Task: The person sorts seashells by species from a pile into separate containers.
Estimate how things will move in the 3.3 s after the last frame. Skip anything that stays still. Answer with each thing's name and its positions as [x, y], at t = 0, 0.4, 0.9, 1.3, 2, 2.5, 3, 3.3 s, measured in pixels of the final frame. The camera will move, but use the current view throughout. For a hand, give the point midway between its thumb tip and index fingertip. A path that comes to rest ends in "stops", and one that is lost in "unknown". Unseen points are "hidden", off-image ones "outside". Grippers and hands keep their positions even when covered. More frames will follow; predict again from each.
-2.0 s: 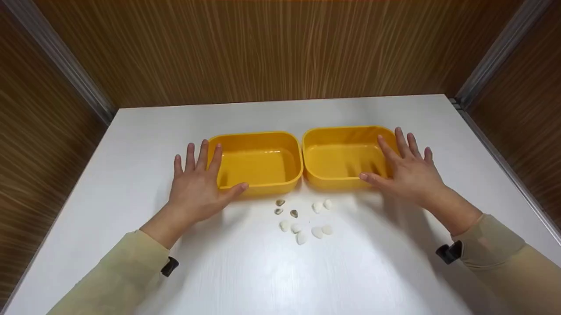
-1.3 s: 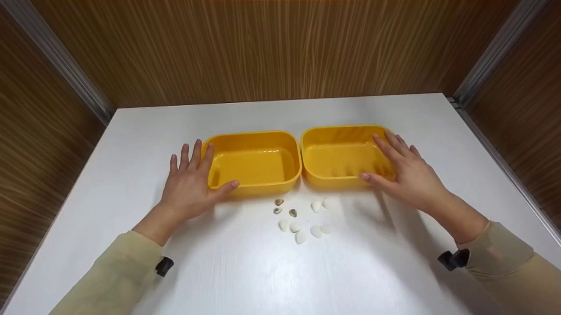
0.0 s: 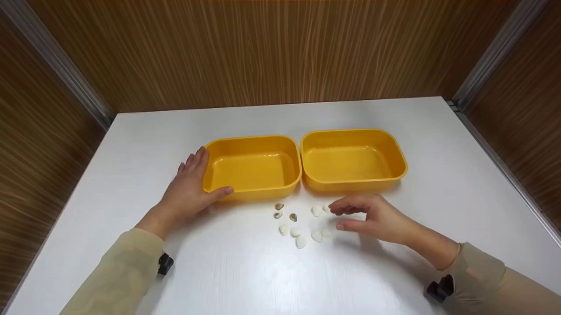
white seashell: [327, 234] [327, 234] [327, 234] [326, 233] [328, 233] [329, 234] [331, 230] [319, 201]
right hand: [338, 216] [334, 227] [331, 231] [330, 233] [333, 234] [334, 233] [336, 228] [325, 205]

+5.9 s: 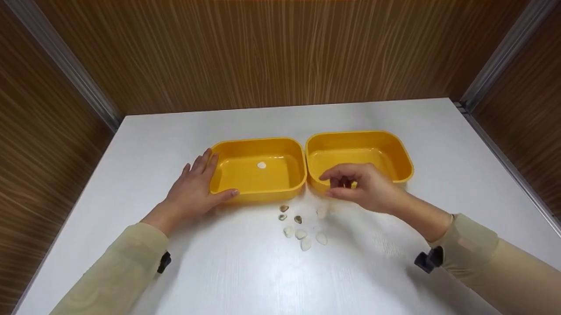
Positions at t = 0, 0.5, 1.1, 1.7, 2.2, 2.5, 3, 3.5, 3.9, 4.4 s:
white seashell: hidden [332, 210] [332, 210] [332, 210] [332, 210] [333, 211] [335, 216] stops

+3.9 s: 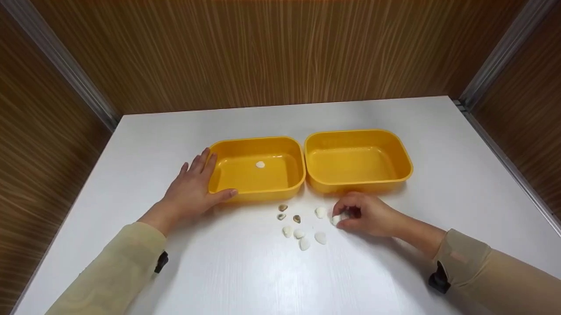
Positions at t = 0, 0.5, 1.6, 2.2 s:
white seashell: [337, 220] [337, 216] [327, 206] [283, 163]
right hand: [341, 219] [341, 217] [331, 206] [290, 164]

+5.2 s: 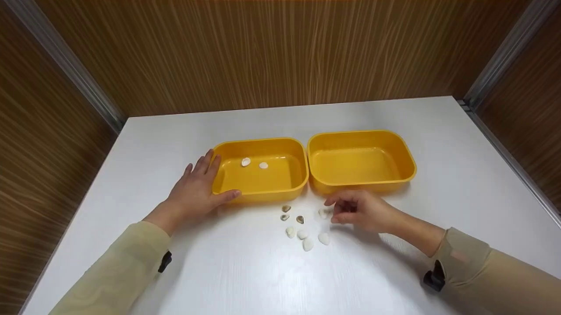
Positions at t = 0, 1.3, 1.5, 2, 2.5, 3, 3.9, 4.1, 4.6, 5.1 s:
white seashell: [323, 213] [323, 213] [323, 213] [325, 217] [326, 218] [326, 220] [328, 218] [331, 218] [333, 220] [323, 201]
right hand: [333, 213] [329, 216] [329, 216] [330, 218] [329, 218] [331, 220] [333, 219] [335, 219] [339, 221] [328, 201]

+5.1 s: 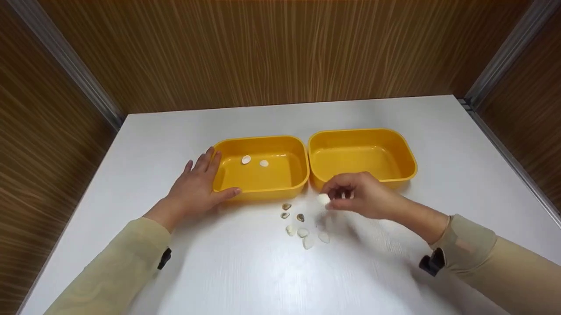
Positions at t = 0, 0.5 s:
white seashell: [323, 199] [287, 157]
right hand: [329, 199] [296, 160]

